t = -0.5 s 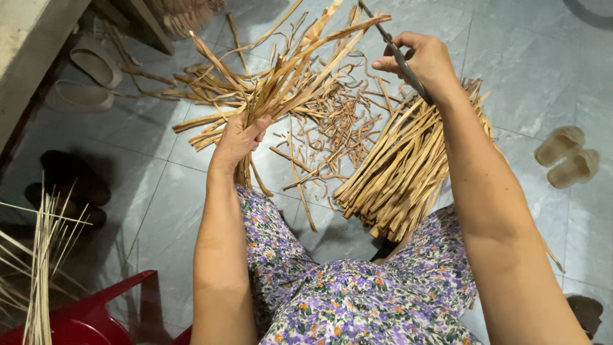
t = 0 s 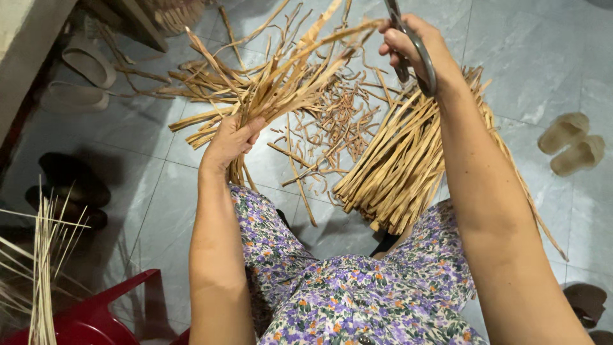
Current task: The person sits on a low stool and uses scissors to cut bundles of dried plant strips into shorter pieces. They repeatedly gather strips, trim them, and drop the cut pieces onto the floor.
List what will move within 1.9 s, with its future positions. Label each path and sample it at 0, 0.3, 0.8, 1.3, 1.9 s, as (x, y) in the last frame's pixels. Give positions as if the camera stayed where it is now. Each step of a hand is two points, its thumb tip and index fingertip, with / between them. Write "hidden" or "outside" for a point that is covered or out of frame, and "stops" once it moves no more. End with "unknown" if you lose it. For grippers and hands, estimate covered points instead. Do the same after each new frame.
dark metal scissors: (404, 40) (403, 54) (349, 169) (467, 164) (437, 185)
bundle of dried plant strips: (265, 99) (269, 106) (302, 104) (440, 169) (428, 169)
left hand: (263, 120)/(260, 130) (265, 124)/(262, 134) (316, 99)/(322, 105) (415, 172)/(412, 128) (410, 223)/(399, 202)
right hand: (389, 33)/(386, 31) (387, 44)/(390, 49) (328, 190)/(341, 150) (441, 149)/(456, 143) (428, 182)/(451, 184)

